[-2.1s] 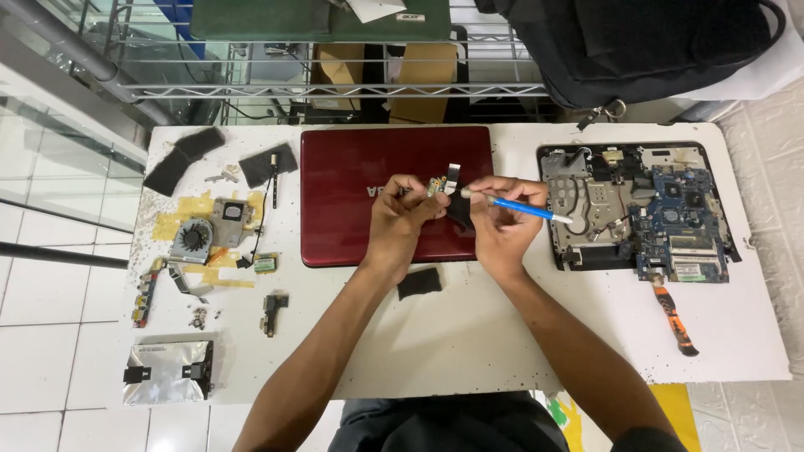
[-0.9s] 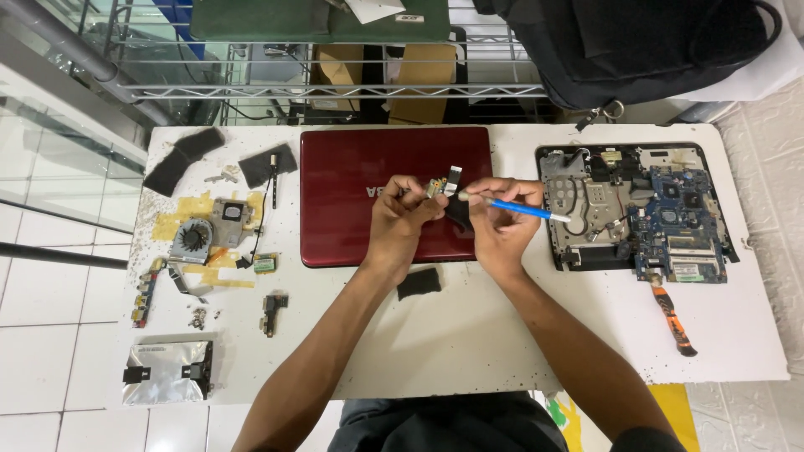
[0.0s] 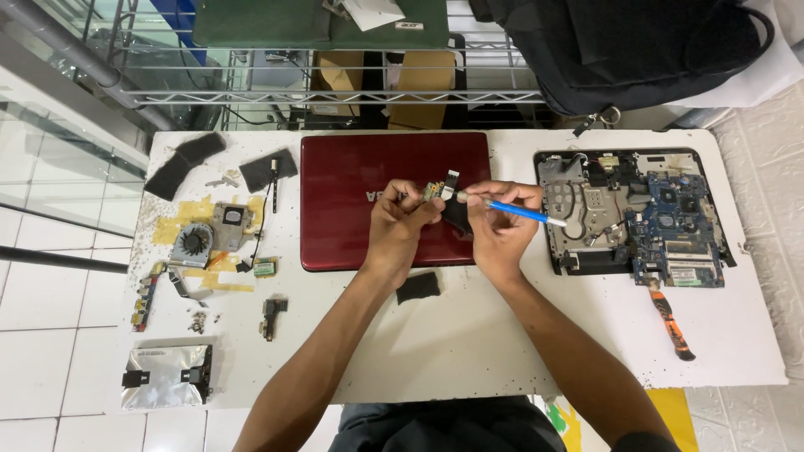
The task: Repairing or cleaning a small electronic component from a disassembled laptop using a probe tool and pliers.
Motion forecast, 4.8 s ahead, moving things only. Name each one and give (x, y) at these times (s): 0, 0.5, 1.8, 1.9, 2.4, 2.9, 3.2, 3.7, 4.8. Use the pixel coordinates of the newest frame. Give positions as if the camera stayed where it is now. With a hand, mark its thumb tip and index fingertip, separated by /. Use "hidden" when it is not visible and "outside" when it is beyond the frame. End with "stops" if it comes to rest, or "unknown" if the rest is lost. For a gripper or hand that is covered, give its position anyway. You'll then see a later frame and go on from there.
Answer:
blue-handled probe tool: (515, 211) (514, 212) (504, 215) (504, 216) (503, 218) (503, 217) (503, 215) (504, 216) (501, 221)
right hand: (470, 192)/(502, 198) (474, 195)/(499, 199) (465, 200)/(459, 189) (462, 202)/(456, 194) (460, 204)/(454, 198) (462, 202)/(456, 196) (468, 199)/(460, 190) (470, 198)/(461, 190) (461, 200)/(451, 196)

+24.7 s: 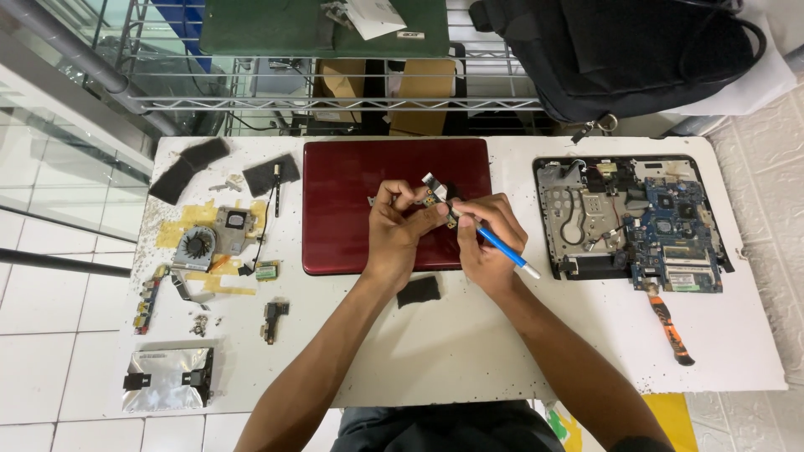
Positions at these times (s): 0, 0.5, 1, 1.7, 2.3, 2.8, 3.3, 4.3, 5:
small circuit board with ribbon cable: (437, 198) (424, 189) (418, 187) (419, 186) (441, 204) (437, 200) (440, 197) stops
blue-handled probe tool: (498, 244) (515, 186) (496, 208) (496, 208) hidden hidden hidden hidden hidden
black foam pad: (417, 290) (417, 290) (417, 290) (419, 288) (478, 213) (473, 211) (471, 209) hidden hidden
left hand: (439, 206)/(410, 197) (431, 198)/(409, 187) (425, 194)/(406, 186) (429, 198)/(414, 175) (452, 215)/(446, 193) (444, 213)/(437, 185) stops
right hand: (462, 210)/(453, 204) (497, 192)/(503, 231) (498, 208)/(518, 222) (404, 303)/(407, 296) (459, 203)/(455, 194) (461, 204)/(445, 206) (468, 200)/(449, 201) stops

